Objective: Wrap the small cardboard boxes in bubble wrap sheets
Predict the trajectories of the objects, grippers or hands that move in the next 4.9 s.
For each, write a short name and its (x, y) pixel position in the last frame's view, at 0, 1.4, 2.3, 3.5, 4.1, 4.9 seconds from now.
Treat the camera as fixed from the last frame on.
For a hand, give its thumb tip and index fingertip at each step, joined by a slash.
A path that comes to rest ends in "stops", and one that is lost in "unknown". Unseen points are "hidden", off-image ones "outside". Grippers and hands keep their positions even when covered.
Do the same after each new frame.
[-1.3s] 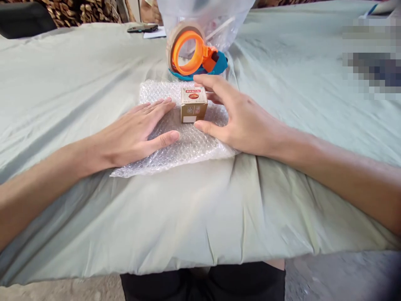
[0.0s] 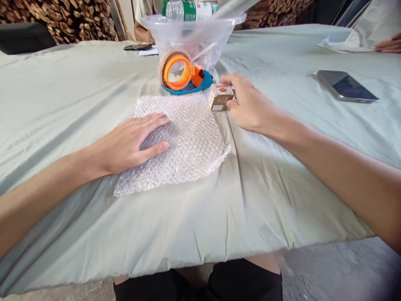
small gold cardboard box: (221, 97) (219, 98) (216, 84) (183, 119) stops
bubble wrap sheet: (175, 142) (177, 143) (179, 139) (187, 148) stops
left hand: (169, 145)/(169, 122) (165, 131)/(167, 119) (160, 137)/(167, 129) (168, 141)/(163, 106) (144, 111)/(156, 103) (146, 121)/(157, 110)
right hand: (227, 106)/(216, 83) (202, 104)/(192, 96) (218, 92)/(213, 73) (182, 103)/(182, 98) (214, 60)/(202, 78) (202, 85)/(196, 108)

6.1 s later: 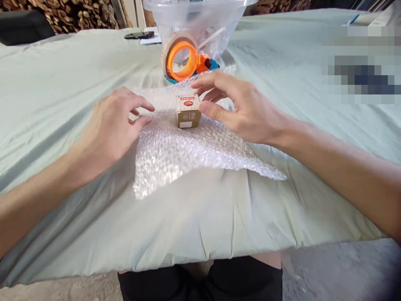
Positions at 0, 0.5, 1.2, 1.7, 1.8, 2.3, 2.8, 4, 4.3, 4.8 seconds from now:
bubble wrap sheet: (191, 135) (192, 143) (195, 144) (197, 146) (196, 146) (184, 146) (194, 145) (191, 145) (194, 143) (194, 139)
left hand: (151, 119)/(154, 113) (156, 120)/(156, 108) (160, 117)/(163, 99) (167, 110)/(170, 97) (168, 109)/(170, 94) (177, 112)/(167, 83) (175, 103)/(188, 88) (190, 105)/(182, 80) (183, 102)/(168, 86) (196, 104)/(192, 100)
right hand: (192, 107)/(186, 96) (209, 108)/(215, 94) (210, 108)/(218, 89) (208, 77)/(200, 104) (203, 85)/(197, 100) (186, 119)/(186, 113) (190, 106)/(185, 116) (190, 100)/(199, 92) (189, 99)/(193, 96) (181, 104)/(195, 96)

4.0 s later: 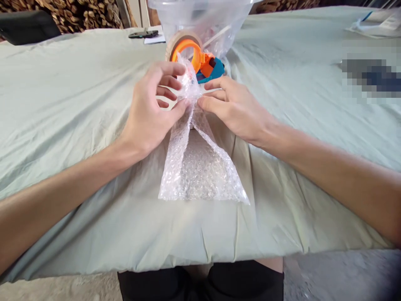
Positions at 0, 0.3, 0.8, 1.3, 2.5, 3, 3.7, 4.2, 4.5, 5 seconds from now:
small gold cardboard box: (189, 117) (191, 115) (191, 115) (191, 116) (192, 117) (190, 118) (190, 123) (190, 127) (190, 129) (187, 130)
bubble wrap sheet: (194, 144) (197, 142) (197, 138) (199, 151) (200, 154) (195, 148) (187, 131) (188, 123) (187, 116) (182, 110)
left hand: (194, 102)/(186, 76) (187, 100)/(172, 84) (200, 102)/(196, 98) (192, 103)/(198, 97) (173, 124)/(195, 108) (176, 125)/(193, 106) (182, 118)/(191, 117) (190, 125)/(182, 129) (192, 115)/(170, 127) (188, 117)/(176, 104)
right hand: (193, 98)/(203, 90) (193, 97)/(197, 93) (184, 101)/(200, 94) (187, 107)/(197, 101) (212, 124)/(181, 105) (205, 122)/(182, 109) (193, 113)/(181, 112) (185, 122)/(194, 121) (190, 120)/(196, 124) (189, 120)/(203, 125)

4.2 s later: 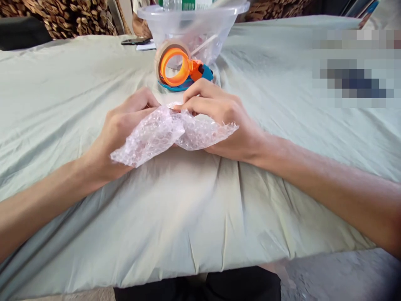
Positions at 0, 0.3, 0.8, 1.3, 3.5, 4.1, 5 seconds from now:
bubble wrap sheet: (174, 131) (173, 125) (168, 119) (180, 119) (183, 103) (176, 111) (176, 116)
left hand: (176, 133)/(169, 137) (177, 124)/(156, 136) (175, 125)/(162, 113) (173, 128)/(171, 119) (168, 121)/(169, 124) (179, 124)/(181, 115) (171, 126)/(188, 116)
right hand: (172, 130)/(181, 129) (177, 129)/(183, 131) (176, 128)/(190, 132) (178, 124)/(197, 125) (159, 119)/(201, 126) (177, 111)/(195, 127) (180, 114)/(169, 113)

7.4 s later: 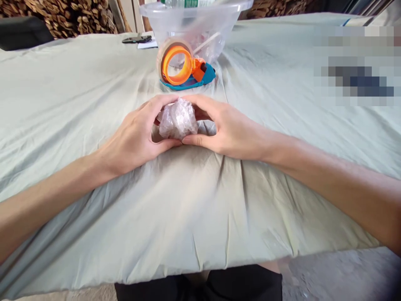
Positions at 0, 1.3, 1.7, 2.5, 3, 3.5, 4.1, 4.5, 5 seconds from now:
bubble wrap sheet: (178, 120) (177, 133) (179, 135) (177, 138) (178, 136) (177, 135) (183, 141) (184, 141) (186, 133)
left hand: (176, 142)/(185, 102) (183, 147)/(176, 127) (181, 145)/(176, 127) (184, 147)/(176, 122) (187, 144)/(177, 121) (184, 144)/(175, 121) (161, 135)/(187, 124) (181, 145)/(198, 132) (168, 140)/(191, 130)
right hand: (180, 142)/(167, 114) (180, 149)/(176, 126) (184, 130)/(172, 90) unknown

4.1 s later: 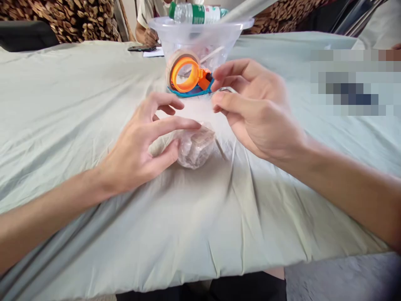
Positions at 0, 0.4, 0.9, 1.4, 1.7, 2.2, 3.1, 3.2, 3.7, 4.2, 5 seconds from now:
bubble wrap sheet: (194, 146) (198, 147) (198, 139) (196, 140) (196, 142) (194, 140) (192, 138) (193, 136) (193, 139) (183, 138) (184, 130)
clear tape strip: (211, 107) (214, 111) (209, 111) (201, 115) (200, 122) (199, 121) (205, 120) (206, 120) (205, 130) (194, 138) hidden
left hand: (173, 141)/(199, 130) (194, 150)/(212, 138) (179, 145)/(204, 137) (178, 145)/(205, 138) (177, 140)/(206, 140) (176, 140)/(202, 137) (178, 138)/(198, 128) (178, 136)/(198, 128) (173, 142)/(207, 123) (166, 134)/(195, 122) (186, 147)/(194, 122)
right hand: (208, 106)/(221, 77) (217, 106)/(228, 88) (215, 104)/(228, 92) (202, 118)/(209, 113) (203, 120)/(207, 118) (218, 119)/(205, 124) (220, 120)/(212, 122) (223, 116)/(215, 123) (217, 134)/(219, 137) (202, 152)/(192, 152) (191, 143)/(182, 116)

